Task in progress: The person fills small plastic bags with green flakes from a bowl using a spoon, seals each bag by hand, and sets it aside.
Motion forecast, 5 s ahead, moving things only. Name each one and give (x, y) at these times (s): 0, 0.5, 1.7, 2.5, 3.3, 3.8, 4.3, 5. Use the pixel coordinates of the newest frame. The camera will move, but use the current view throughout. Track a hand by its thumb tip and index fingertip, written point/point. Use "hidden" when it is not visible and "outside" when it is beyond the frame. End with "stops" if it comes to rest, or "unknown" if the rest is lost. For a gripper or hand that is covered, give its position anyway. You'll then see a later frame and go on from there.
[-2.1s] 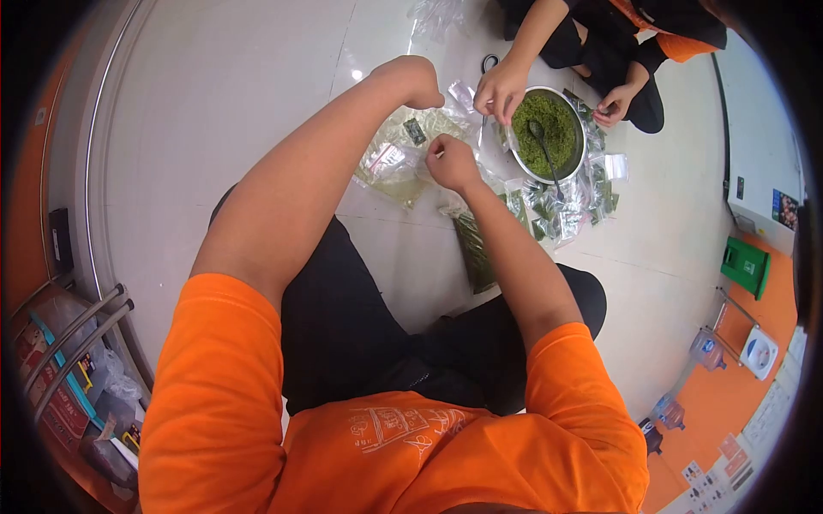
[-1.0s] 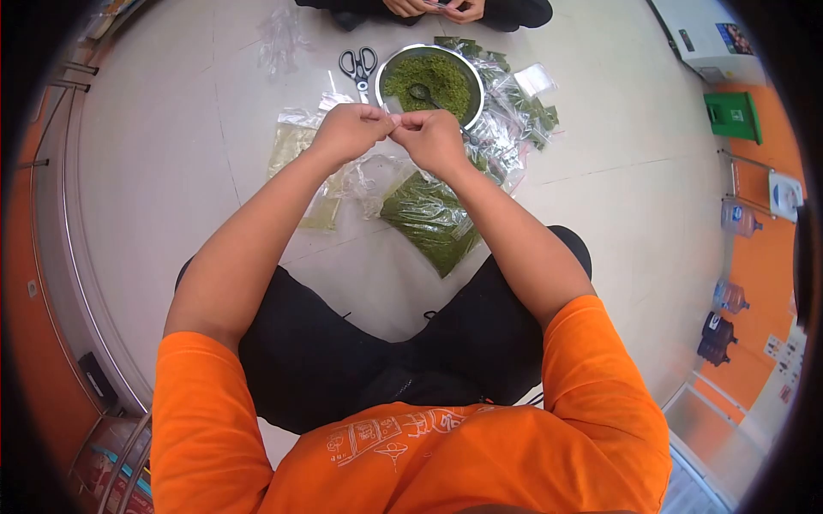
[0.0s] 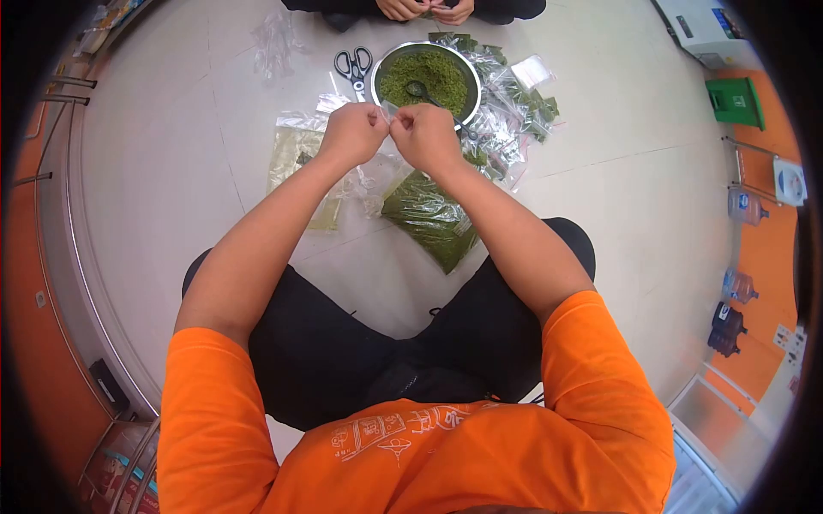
black long-handled spoon: (427, 99) (427, 99) (427, 99) (427, 99) (438, 101) (413, 102) (443, 103) (458, 78)
small clear zip bag: (388, 114) (390, 121) (391, 120) (389, 121) (370, 114) (366, 117) (370, 112) (409, 78)
left hand: (389, 124)/(381, 120) (384, 125)/(384, 131) (389, 133)/(381, 126) (390, 130)/(372, 105) (375, 126)/(363, 114) (370, 131)/(360, 116) (377, 124)/(364, 109) (422, 87)/(401, 78)
right hand: (395, 125)/(399, 127) (388, 134)/(397, 142) (395, 126)/(401, 126) (408, 121)/(411, 118) (460, 118)/(466, 130) (426, 107)/(425, 101) (482, 103)/(475, 106) (506, 84)/(499, 81)

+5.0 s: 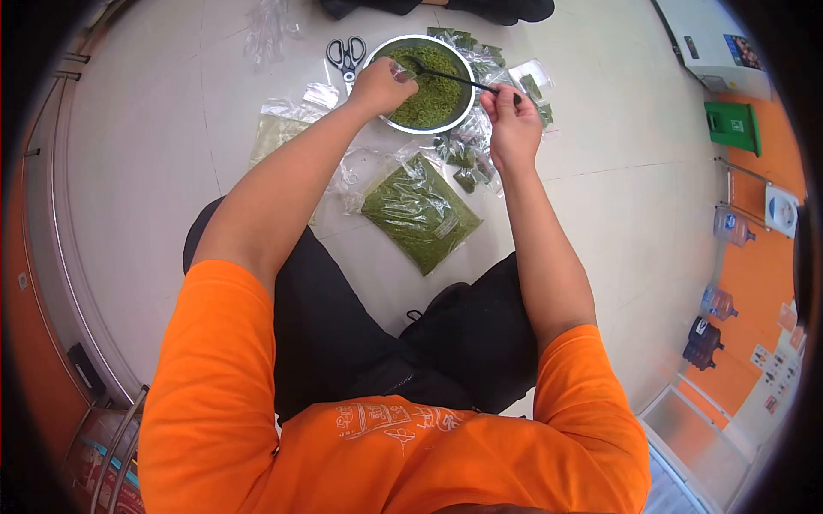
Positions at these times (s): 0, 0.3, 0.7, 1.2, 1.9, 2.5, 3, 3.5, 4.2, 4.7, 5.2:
black long-handled spoon: (454, 78) (443, 75) (454, 59) (437, 103) (426, 107) (430, 108) (421, 104) stops
small clear zip bag: (403, 73) (396, 67) (375, 71) (337, 98) (315, 111) stops
small clear zip bag: hidden hidden hidden hidden hidden hidden (337, 167) (350, 153) (362, 144) (363, 144) (364, 134)
left hand: (415, 84)/(393, 73) (416, 79)/(395, 63) (400, 80)/(384, 64) (355, 112)/(339, 88) (273, 185)/(272, 178) (280, 169)/(278, 168) (336, 159)/(333, 163) (351, 147)/(345, 152) (359, 140)/(358, 149) (359, 143)/(351, 146) (356, 135)/(337, 141)
right hand: (504, 89)/(496, 86) (489, 92)/(484, 86) (514, 77)/(505, 74) (478, 97)/(471, 99) (468, 103)/(465, 106) (472, 110)/(502, 117) (338, 167)/(342, 154) (360, 148)/(359, 145) (361, 144)/(370, 141) (367, 147)/(374, 147) (371, 129)/(374, 125)

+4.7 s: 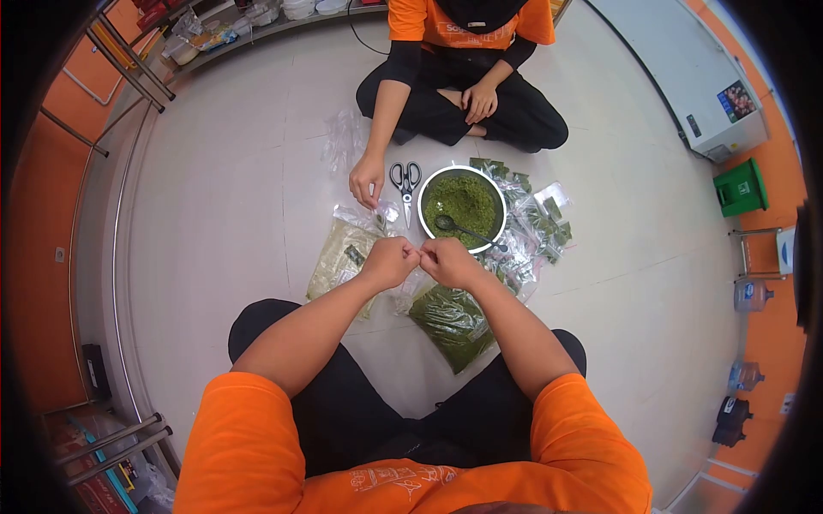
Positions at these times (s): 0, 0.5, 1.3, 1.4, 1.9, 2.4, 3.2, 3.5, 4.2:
black long-handled spoon: (467, 233) (467, 233) (467, 233) (467, 233) (467, 233) (463, 235) (455, 207) (461, 209) (468, 225)
small clear zip bag: (419, 257) (420, 249) (414, 250) (412, 249) (430, 259) (408, 248) stops
left hand: (416, 255)/(409, 257) (414, 249)/(399, 252) (411, 256)/(403, 238) (410, 256)/(401, 239) (434, 276)/(433, 238) (415, 255)/(401, 242) stops
right hand: (423, 259)/(427, 260) (427, 246)/(429, 243) (421, 253)/(424, 250) (428, 251)/(432, 248) (431, 251)/(433, 250) (483, 243)/(501, 239) (465, 217)/(465, 211) (476, 213)/(475, 211) (499, 225)/(490, 228)

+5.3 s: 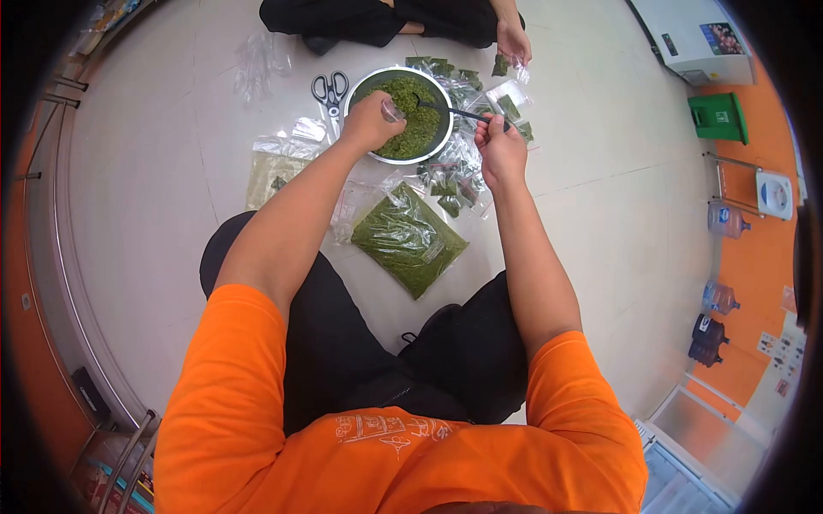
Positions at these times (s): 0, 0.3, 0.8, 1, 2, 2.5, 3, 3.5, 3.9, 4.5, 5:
black long-handled spoon: (457, 112) (440, 108) (424, 99) (442, 85) (398, 123) (389, 134) (358, 172) stops
small clear zip bag: (391, 112) (388, 108) (386, 103) (384, 102) (333, 146) stops
small clear zip bag: hidden hidden hidden hidden hidden hidden (337, 172) (344, 168) (348, 165) (355, 156) (355, 155)
left hand: (403, 125)/(389, 104) (403, 121)/(384, 95) (403, 112)/(383, 92) (401, 107)/(384, 91) (290, 184)/(285, 171) (276, 215)/(273, 216) (334, 157)/(335, 160) (341, 160)/(336, 162) (347, 170)/(337, 170) (350, 163)/(334, 162) (360, 173)/(354, 132)
right hand: (497, 114)/(483, 117) (484, 109)/(475, 110) (466, 114)/(461, 111) (485, 104)/(480, 101) (437, 120)/(434, 122) (437, 129)/(452, 123) (335, 175)/(342, 168) (348, 159)/(347, 164) (352, 170)/(354, 166) (365, 151)/(366, 144) (367, 151)/(370, 150)

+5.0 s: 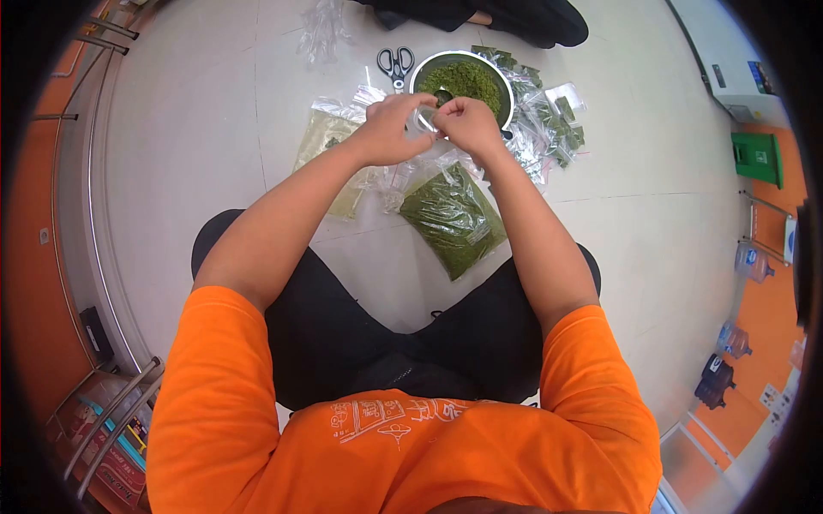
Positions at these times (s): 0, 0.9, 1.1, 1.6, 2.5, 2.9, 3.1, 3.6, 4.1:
black long-handled spoon: (446, 96) (468, 91) (474, 94) (471, 95) (498, 85) (484, 94) (495, 100) (526, 89) (540, 92)
small clear zip bag: (423, 122) (404, 123) (399, 127) (378, 127) (404, 128) (403, 129) (403, 126) (438, 88) (475, 82)
left hand: (426, 139)/(426, 99) (410, 137)/(393, 118) (407, 139)/(391, 118) (384, 138)/(370, 117) (408, 141)/(397, 119) (405, 140)/(395, 119) (406, 139)/(394, 118) (445, 101)/(431, 80) (485, 96)/(470, 74)
right hand: (435, 121)/(437, 120) (485, 96)/(489, 99) (500, 102)/(511, 107) (508, 92)/(521, 94) (502, 87)/(503, 87) (497, 89)/(491, 94) (523, 100)/(514, 99) (563, 105)/(551, 101) (569, 108)/(557, 103)

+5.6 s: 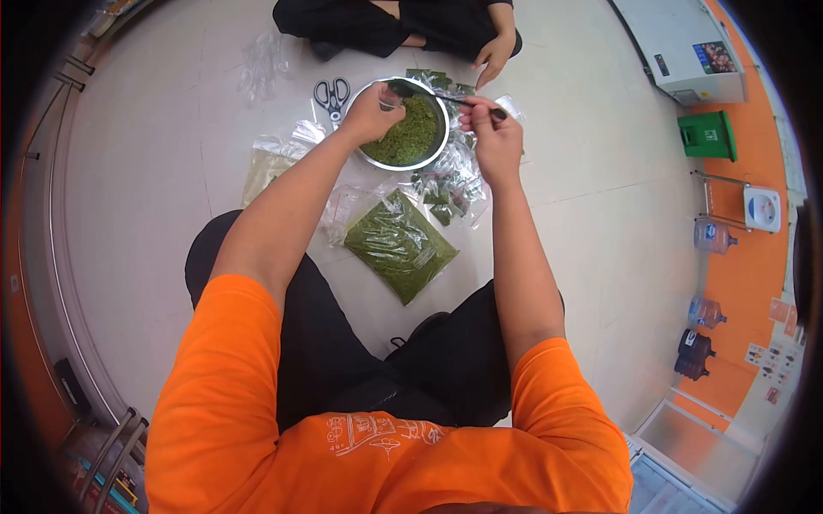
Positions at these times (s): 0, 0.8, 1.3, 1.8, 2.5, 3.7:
black long-handled spoon: (444, 98) (376, 140) (376, 140) (376, 140) hidden hidden
small clear zip bag: (388, 99) (322, 137) (320, 146) hidden hidden hidden
small clear zip bag: hidden hidden hidden (356, 133) (361, 126) (353, 117)
left hand: (403, 110)/(392, 93) (330, 148)/(317, 123) (301, 172)/(305, 139) (345, 140)/(344, 140) (357, 141)/(354, 137) (356, 128)/(343, 111)
right hand: (478, 103)/(468, 101) (349, 214)/(345, 209) (352, 186)/(349, 189) (385, 122)/(399, 111) (363, 131)/(361, 132) (364, 130)/(365, 118)

